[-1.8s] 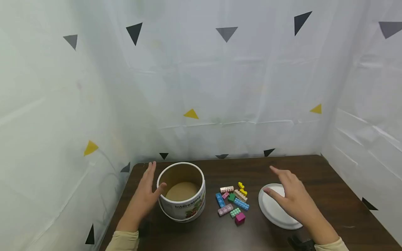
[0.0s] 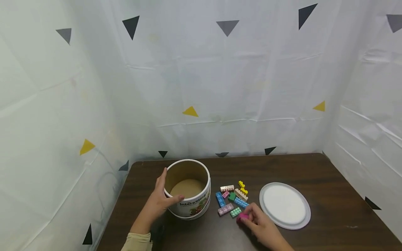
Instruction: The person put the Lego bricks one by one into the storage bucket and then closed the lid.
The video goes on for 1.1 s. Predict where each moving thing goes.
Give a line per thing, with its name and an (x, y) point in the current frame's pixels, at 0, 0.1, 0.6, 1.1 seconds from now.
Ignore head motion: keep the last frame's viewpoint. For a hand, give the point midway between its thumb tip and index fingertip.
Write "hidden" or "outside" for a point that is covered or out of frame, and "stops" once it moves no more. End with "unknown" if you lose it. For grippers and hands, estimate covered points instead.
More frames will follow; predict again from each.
magenta square brick: (243, 218) (242, 220) (243, 214) (242, 202)
right hand: (242, 212) (242, 211) (244, 206) (241, 195)

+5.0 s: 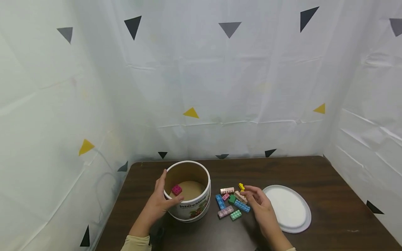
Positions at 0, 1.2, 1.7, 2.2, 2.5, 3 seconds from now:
long blue brick: (242, 206) (242, 205) (242, 205) (242, 203) (242, 202) (239, 193)
right hand: (244, 186) (242, 202) (241, 202) (241, 200) (241, 199) (240, 192)

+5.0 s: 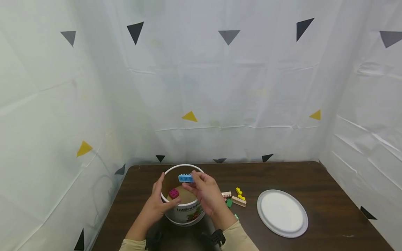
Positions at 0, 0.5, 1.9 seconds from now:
right hand: (193, 171) (192, 173) (233, 201)

